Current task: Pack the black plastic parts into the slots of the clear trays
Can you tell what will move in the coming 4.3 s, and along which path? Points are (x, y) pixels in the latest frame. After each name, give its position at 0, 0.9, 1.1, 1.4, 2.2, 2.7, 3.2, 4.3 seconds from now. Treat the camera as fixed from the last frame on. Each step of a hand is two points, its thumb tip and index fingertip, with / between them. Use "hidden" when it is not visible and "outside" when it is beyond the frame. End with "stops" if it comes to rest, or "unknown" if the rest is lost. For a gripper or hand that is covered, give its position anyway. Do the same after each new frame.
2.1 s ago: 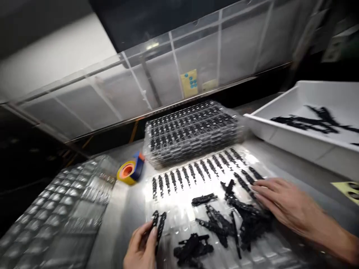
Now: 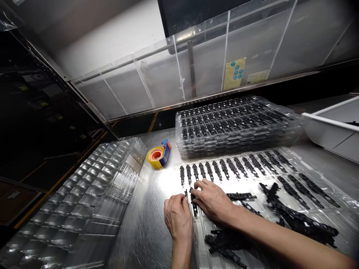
black plastic part: (241, 197) (239, 196) (238, 196) (239, 197) (211, 196) (212, 196) (211, 193) (210, 199)
black plastic part: hidden hidden hidden hidden (199, 198) (196, 200) (194, 202) (192, 206)
left hand: (183, 198)/(185, 196) (182, 200)/(184, 191) (183, 204)/(186, 194) (201, 212)/(200, 203) (200, 198)/(196, 201) (197, 203)/(192, 204) (192, 204)/(187, 204) (193, 207)/(189, 205)
right hand: (195, 198)/(194, 198) (254, 201)/(248, 199) (253, 201)/(245, 197) (254, 198)/(249, 198) (221, 194)/(220, 198) (224, 194)/(224, 196) (224, 198)/(219, 203) (214, 210)/(210, 201)

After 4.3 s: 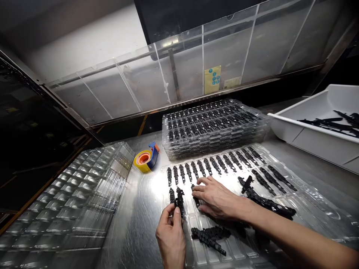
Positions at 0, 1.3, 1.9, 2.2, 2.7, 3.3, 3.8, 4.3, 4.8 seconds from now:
black plastic part: (196, 197) (188, 200) (185, 195) stops
black plastic part: (178, 205) hidden (176, 228) (173, 230) (172, 237) (170, 236) (177, 231) (185, 226) (185, 226)
black plastic part: hidden hidden (196, 202) hidden hidden hidden (192, 193) stops
right hand: (199, 206)/(195, 198) (185, 195)/(181, 191) (197, 198)/(198, 199) (196, 201)/(194, 202) (194, 201)/(201, 202) (191, 202)/(191, 202) (201, 196)/(198, 193) (214, 195)/(221, 200) (220, 205)/(223, 206)

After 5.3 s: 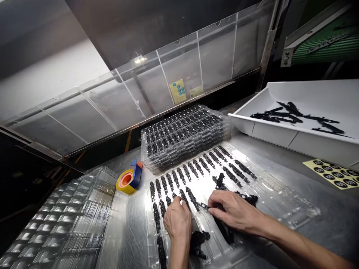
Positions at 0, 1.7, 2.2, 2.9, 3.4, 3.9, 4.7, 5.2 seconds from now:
black plastic part: (206, 207) (199, 194) stops
black plastic part: hidden (211, 213) (205, 189) (200, 184) hidden hidden hidden (207, 191)
black plastic part: hidden hidden hidden (219, 181) (226, 183) (211, 183) hidden hidden
left hand: (181, 204)/(181, 200) (205, 217)/(207, 226) (207, 202)/(212, 200) (201, 195)/(208, 195) (219, 188)/(224, 188) (206, 195)/(211, 192) (218, 184)/(225, 191) (228, 184)/(230, 185)
right hand: (212, 207)/(215, 212) (219, 207)/(210, 201) (207, 179)/(202, 175) (218, 168)/(213, 166) (229, 174)/(226, 176) (233, 156)/(229, 157) (255, 199)/(254, 200) (265, 197)/(258, 192)

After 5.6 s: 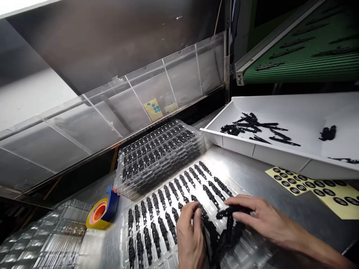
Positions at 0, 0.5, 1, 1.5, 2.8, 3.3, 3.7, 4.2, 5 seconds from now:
black plastic part: (230, 211) (215, 215) (208, 194) (205, 201) (203, 205) stops
black plastic part: hidden hidden (177, 232) (191, 215) outside outside outside outside outside
right hand: (233, 214)/(224, 204) (213, 216)/(211, 219) (213, 192)/(208, 188) (211, 205)/(206, 207) (191, 251)/(186, 246) (173, 264)/(174, 257) (184, 265)/(183, 260) (189, 254)/(187, 245) outside

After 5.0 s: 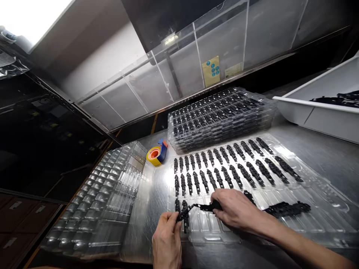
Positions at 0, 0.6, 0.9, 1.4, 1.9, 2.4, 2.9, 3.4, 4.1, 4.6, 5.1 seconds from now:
black plastic part: (186, 212) (193, 212) (192, 210) (195, 212) (192, 206) stops
black plastic part: (208, 207) (220, 201) (215, 204) (218, 203) (209, 214) (205, 210) (200, 207) (201, 213) (197, 202) stops
black plastic part: hidden hidden hidden hidden (226, 209) (228, 206) (218, 211) (209, 217) (208, 202) (206, 202) (204, 201)
black plastic part: hidden hidden hidden hidden hidden hidden hidden hidden (236, 198) (245, 195) (225, 205)
black plastic part: hidden hidden hidden hidden hidden hidden hidden hidden (245, 185) (271, 186) (246, 198)
left hand: (175, 221)/(180, 214) (182, 209)/(194, 198) (178, 221)/(189, 208) (183, 213)/(193, 204) (197, 211)/(198, 213) (192, 214)/(192, 213) (197, 222)/(202, 217) (198, 225)/(200, 217) (204, 207)/(209, 201) (228, 199)/(232, 200) (219, 220)/(219, 213)
right hand: (217, 208)/(217, 208) (228, 203)/(228, 206) (224, 207)/(224, 209) (225, 205)/(225, 207) (221, 213)/(223, 215) (219, 207)/(219, 210) (231, 212)/(225, 213) (207, 199)/(210, 205) (235, 188)/(231, 180) (268, 186)/(255, 175) (247, 200)/(245, 200)

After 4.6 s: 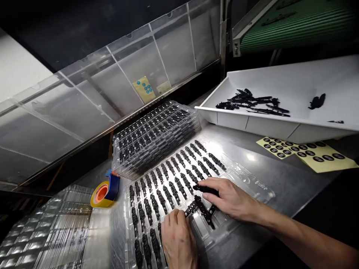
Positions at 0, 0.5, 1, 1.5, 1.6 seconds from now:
black plastic part: (192, 208) (180, 228) (175, 223) (167, 231) (167, 233)
black plastic part: (206, 190) (195, 209) (187, 210) (181, 219) (181, 215)
left hand: (183, 217)/(186, 216) (181, 247)/(181, 237) (181, 235)/(181, 224) (176, 242)/(177, 235) (178, 243)/(180, 236)
right hand: (203, 192)/(195, 183) (196, 212)/(195, 211) (198, 209)/(195, 213) (191, 215)/(188, 219) (191, 215)/(189, 219)

